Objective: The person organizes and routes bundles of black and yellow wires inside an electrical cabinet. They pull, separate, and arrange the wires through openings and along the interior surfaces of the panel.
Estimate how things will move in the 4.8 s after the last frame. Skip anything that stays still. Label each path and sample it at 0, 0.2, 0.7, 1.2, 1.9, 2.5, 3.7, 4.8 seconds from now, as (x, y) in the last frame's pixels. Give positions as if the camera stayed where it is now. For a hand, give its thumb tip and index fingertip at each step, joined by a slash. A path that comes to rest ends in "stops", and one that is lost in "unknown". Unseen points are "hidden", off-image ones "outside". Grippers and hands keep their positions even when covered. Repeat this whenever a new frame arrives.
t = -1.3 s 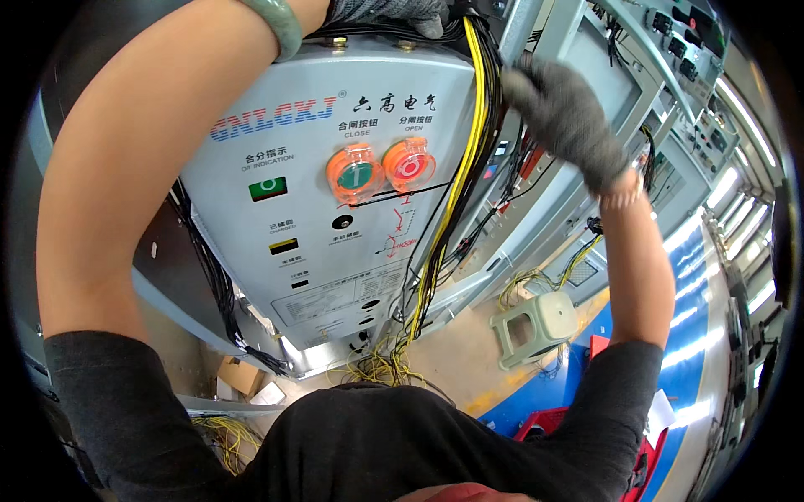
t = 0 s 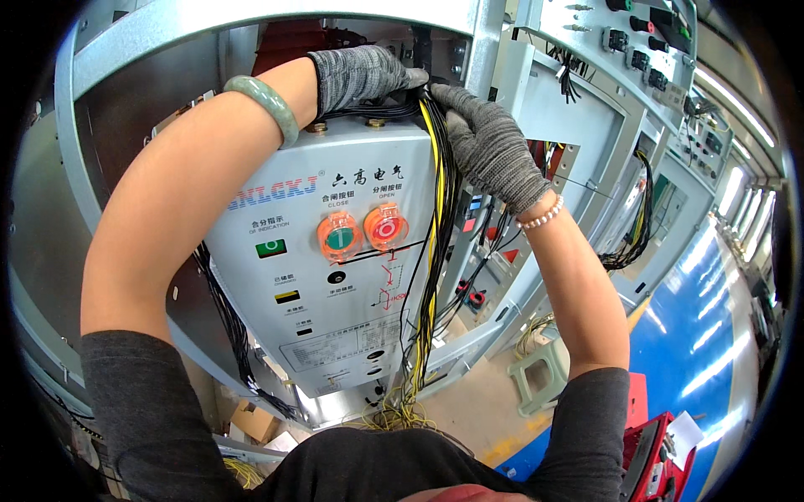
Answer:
black and yellow wire bundle: (441, 226) (440, 226) (438, 226) (437, 225) (437, 231) (433, 236) (484, 244) (486, 231)
left hand: (429, 84)/(402, 101) (430, 97)/(405, 106) (428, 92)/(403, 103) (420, 99)/(401, 99) (450, 92)/(419, 112) (417, 96)/(433, 99) (428, 112)/(416, 97) (425, 117)/(407, 102)
right hand: (449, 113)/(436, 92) (453, 113)/(442, 100) (441, 116)/(437, 101) (483, 106)/(478, 93) (490, 125)/(480, 110) (421, 127)/(456, 110) (452, 116)/(453, 103) (453, 118)/(449, 114)

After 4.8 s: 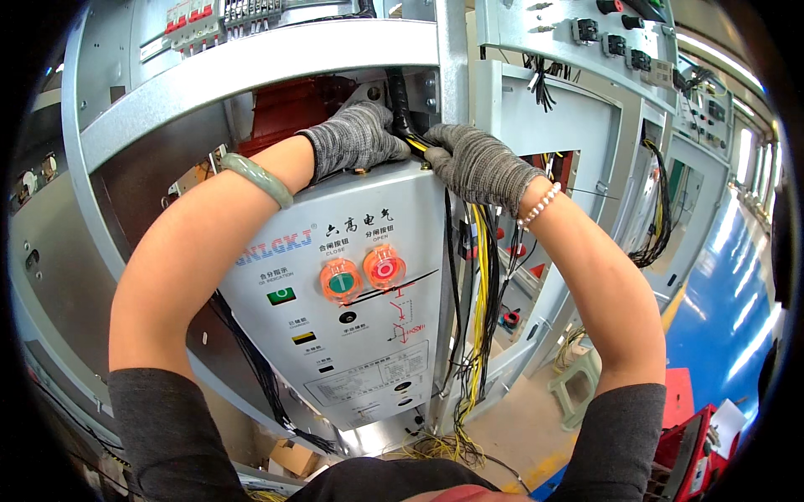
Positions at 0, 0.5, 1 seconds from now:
left hand: (407, 154)/(390, 141) (390, 158)/(391, 143) (390, 147)/(384, 128)
right hand: (431, 151)/(430, 146) (426, 155)/(425, 143) (441, 155)/(426, 129)

